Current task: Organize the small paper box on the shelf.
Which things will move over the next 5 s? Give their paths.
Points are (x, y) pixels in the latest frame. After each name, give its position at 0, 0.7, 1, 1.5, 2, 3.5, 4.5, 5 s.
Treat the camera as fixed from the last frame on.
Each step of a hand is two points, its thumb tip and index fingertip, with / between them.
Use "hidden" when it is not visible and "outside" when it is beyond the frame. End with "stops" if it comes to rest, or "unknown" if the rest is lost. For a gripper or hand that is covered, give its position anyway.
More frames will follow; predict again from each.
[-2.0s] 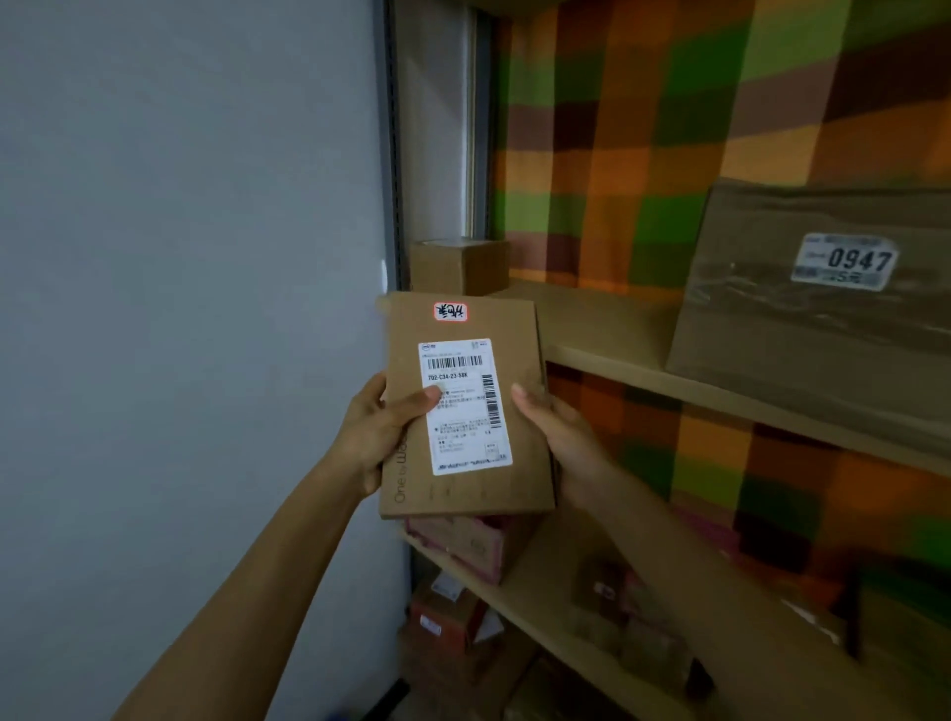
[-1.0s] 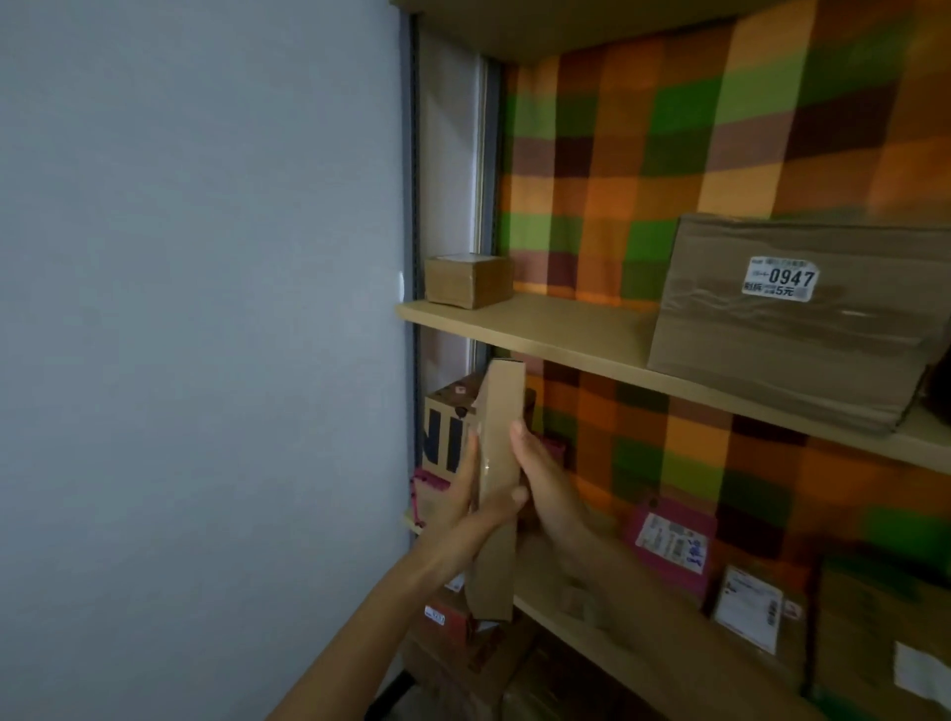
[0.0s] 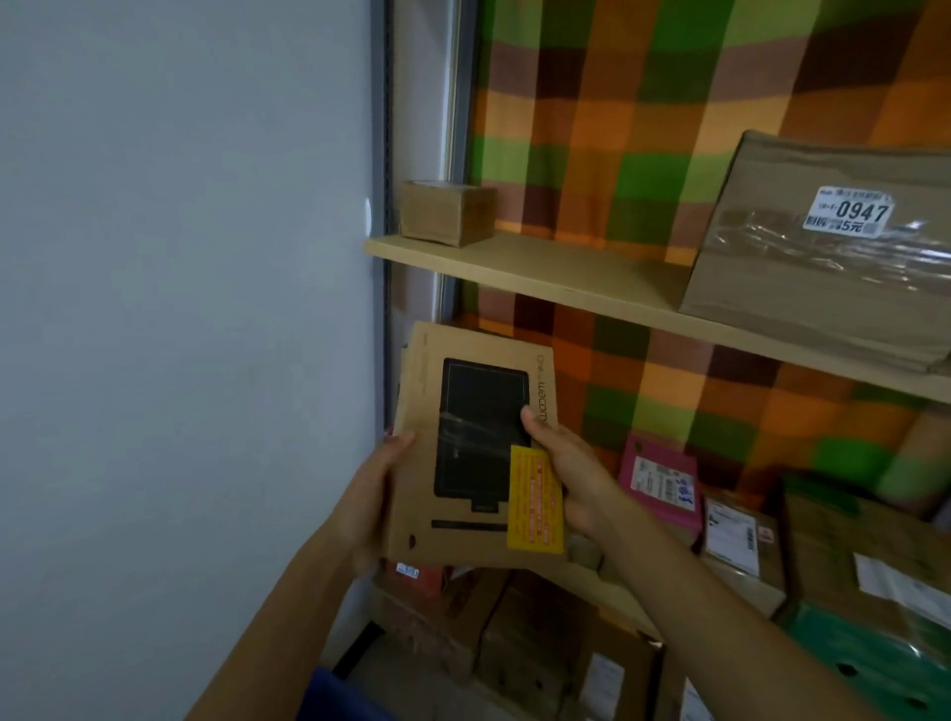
flat brown Wacom tablet box: (475, 446) (516, 462) (528, 461) (545, 485) (532, 485) (513, 558) (521, 504) (517, 507)
left hand: (429, 437)/(445, 440) (528, 489)/(470, 431) (554, 501)/(533, 453) (563, 526)/(544, 462) (471, 498)/(507, 499) (458, 476)/(488, 487) (506, 517)/(497, 481) (524, 541)/(523, 512)
right hand: (514, 416)/(516, 414) (535, 421)/(545, 417) (544, 392)/(519, 413) (550, 407)/(526, 415) (567, 454)/(555, 462) (590, 444)/(517, 487) (537, 515)/(533, 478) (514, 496)/(530, 476)

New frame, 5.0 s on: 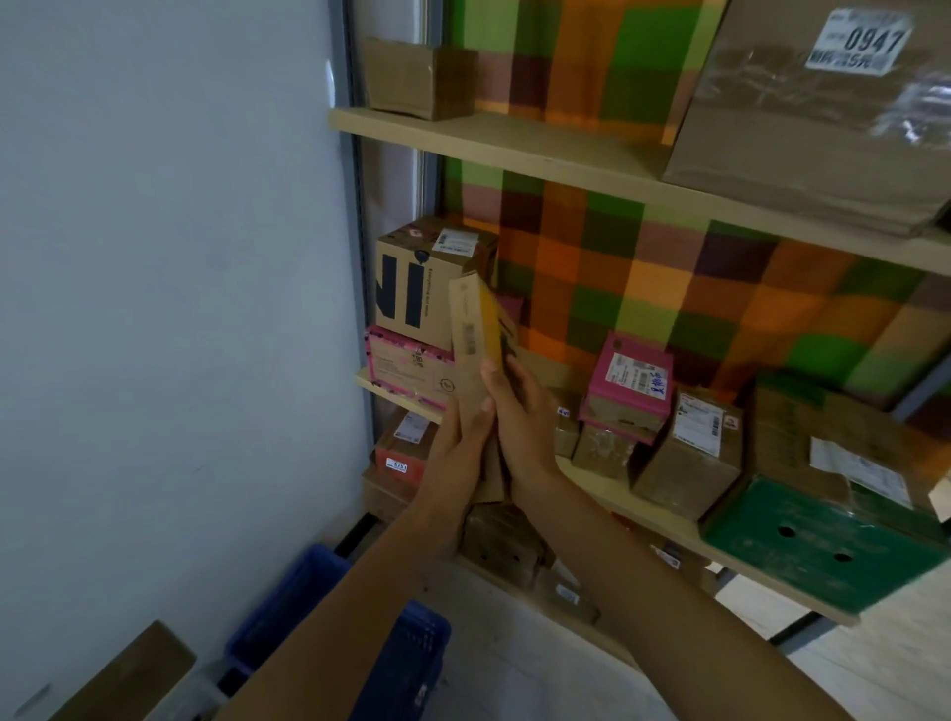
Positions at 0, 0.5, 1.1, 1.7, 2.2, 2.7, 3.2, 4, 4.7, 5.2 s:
flat brown Wacom tablet box: (480, 375) (520, 412) (510, 482) (506, 431) (524, 421) (537, 474) (534, 442) (523, 450) (530, 451) (538, 432)
left hand: (486, 405)/(488, 382) (481, 392)/(501, 396) (516, 426)/(511, 396) (530, 428)/(524, 399) (475, 381)/(511, 399) (539, 431)/(526, 406) (535, 431)/(538, 420) (484, 382)/(511, 411) (557, 498)/(533, 428) (554, 460)/(554, 426)
right hand: (472, 356)/(496, 349) (543, 348)/(507, 376) (492, 388)/(487, 380) (519, 391)/(526, 373) (569, 383)/(525, 394) (517, 400)/(513, 387) (534, 394)/(526, 392) (597, 380)/(536, 401) (630, 364)/(552, 397) (559, 397)/(537, 396)

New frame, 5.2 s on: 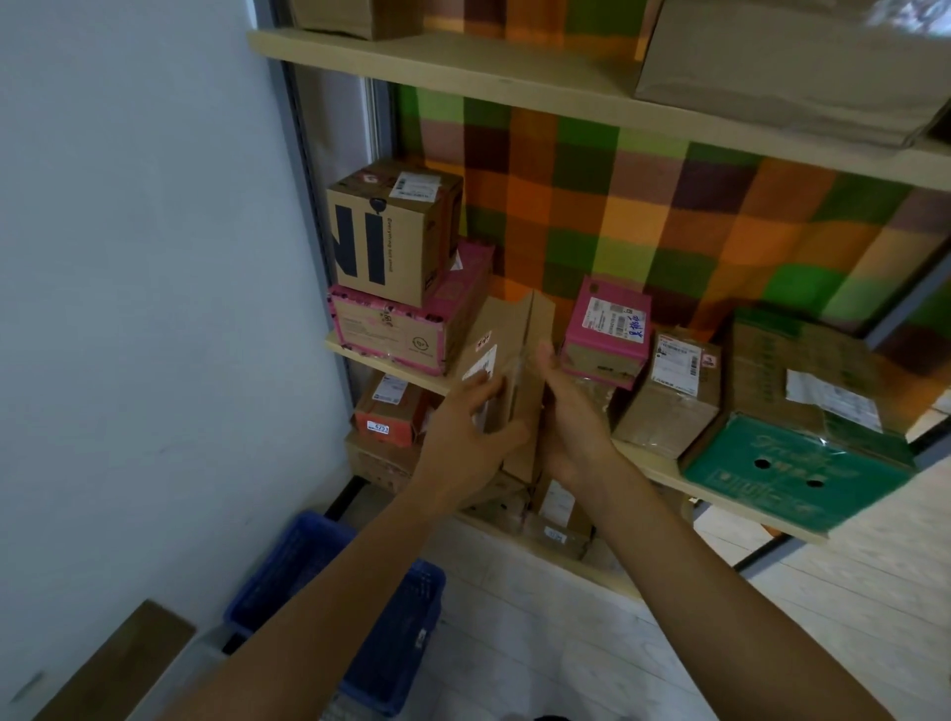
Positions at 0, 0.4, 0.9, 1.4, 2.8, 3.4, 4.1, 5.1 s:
flat brown Wacom tablet box: (510, 389) (515, 387) (499, 382) (500, 388) (484, 367) (725, 230) outside outside
left hand: (527, 417)/(524, 383) (512, 423)/(507, 372) (524, 424)/(493, 387) (462, 396)/(450, 382) (430, 363)/(441, 352) (678, 193)/(663, 153) outside outside
right hand: (530, 350)/(507, 350) (523, 370)/(519, 359) (508, 371)/(511, 350) (537, 376)/(550, 361) (534, 386)/(525, 372) (906, 245)/outside unknown

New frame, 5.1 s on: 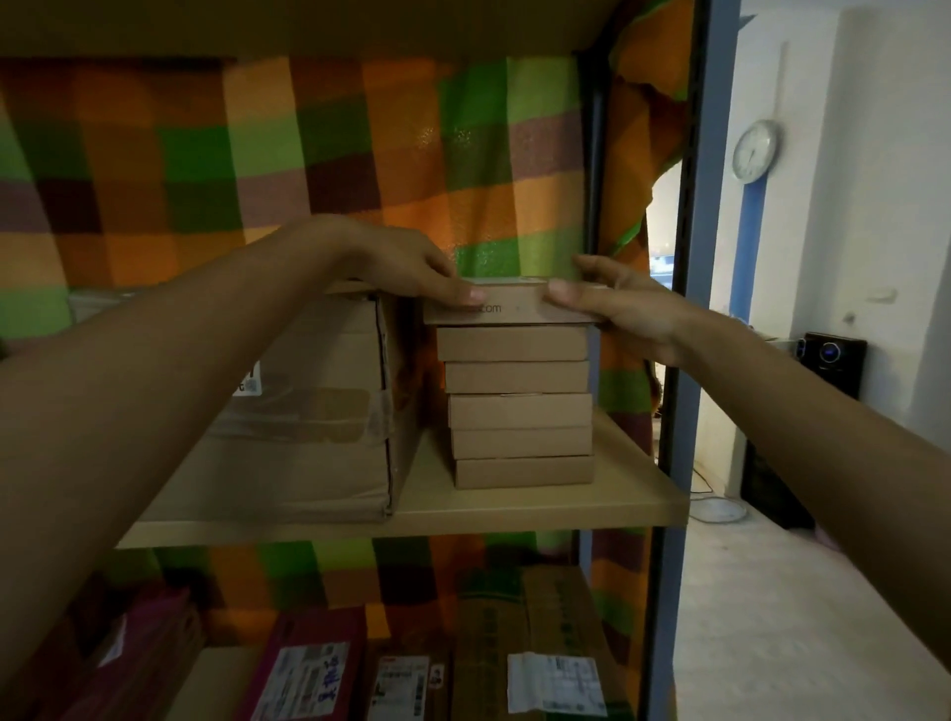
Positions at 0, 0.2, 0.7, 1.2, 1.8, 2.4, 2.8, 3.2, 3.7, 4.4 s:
left hand: (487, 288)/(462, 283) (423, 171)/(402, 178) outside outside outside outside outside outside unknown
right hand: (539, 287)/(562, 256) (537, 154)/(580, 123) outside outside outside outside outside outside outside outside

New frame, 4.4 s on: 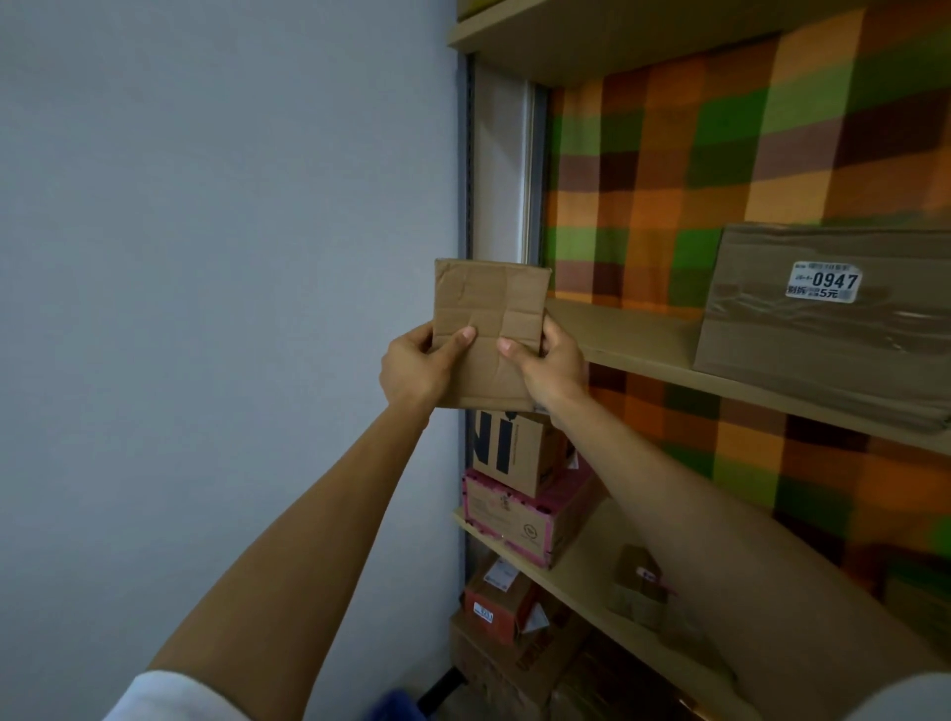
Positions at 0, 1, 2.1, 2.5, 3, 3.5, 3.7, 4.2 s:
small brown cardboard box with shipping label: (489, 334) (484, 337) (481, 357) (490, 358) (493, 362) (477, 351) (487, 370) (492, 387)
left hand: (468, 325)/(452, 323) (464, 338)/(450, 326) (455, 368)/(434, 335) (446, 375)/(439, 350) (481, 365)/(474, 359) (436, 357)/(454, 358) (438, 371)/(458, 373) (466, 386)/(446, 376)
right hand: (498, 340)/(517, 310) (482, 345)/(497, 330) (492, 362)/(513, 348) (507, 355)/(503, 361) (490, 358)/(501, 347) (521, 346)/(531, 342) (503, 372)/(505, 368) (499, 382)/(512, 376)

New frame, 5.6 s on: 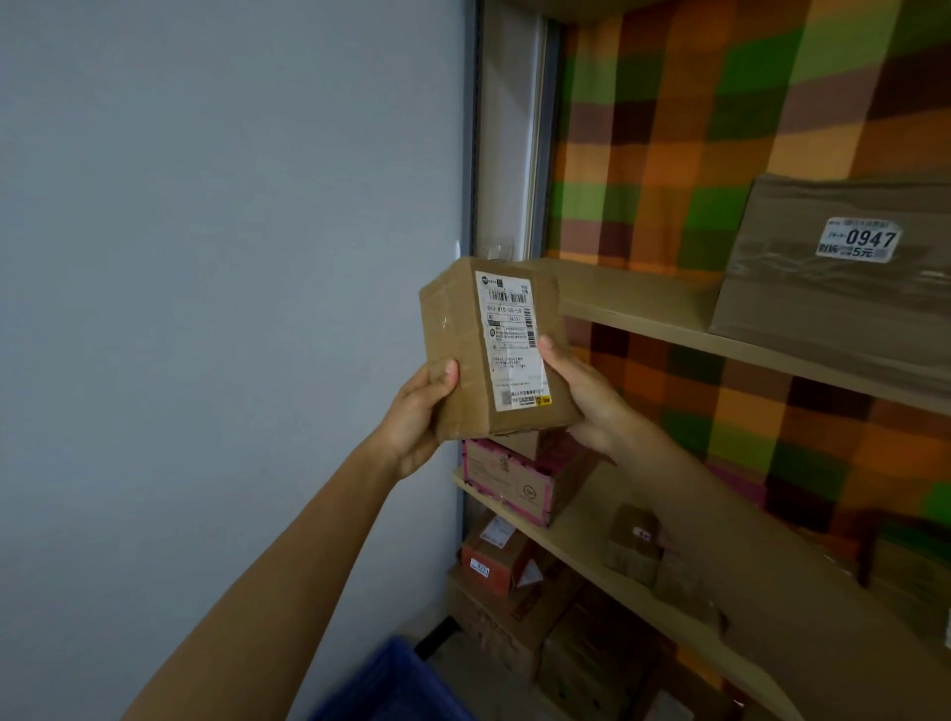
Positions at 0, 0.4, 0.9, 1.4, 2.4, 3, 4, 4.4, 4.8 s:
small brown cardboard box with shipping label: (496, 349) (526, 366) (504, 374) (518, 351) (522, 378) (521, 377) (548, 357) (574, 339) (611, 303)
left hand: (460, 363)/(468, 358) (469, 361)/(465, 349) (464, 364)/(464, 374) (516, 388)/(478, 350) (497, 392)/(470, 353) (503, 380)/(476, 356) (498, 343)/(497, 351) (545, 373)/(533, 341) (579, 347)/(565, 317)
right hand: (532, 344)/(524, 346) (550, 357)/(545, 370) (548, 336)/(536, 346) (513, 399)/(535, 358) (534, 384)/(550, 362) (537, 381)/(548, 367) (579, 349)/(590, 356) (575, 371)/(600, 333) (619, 344)/(644, 309)

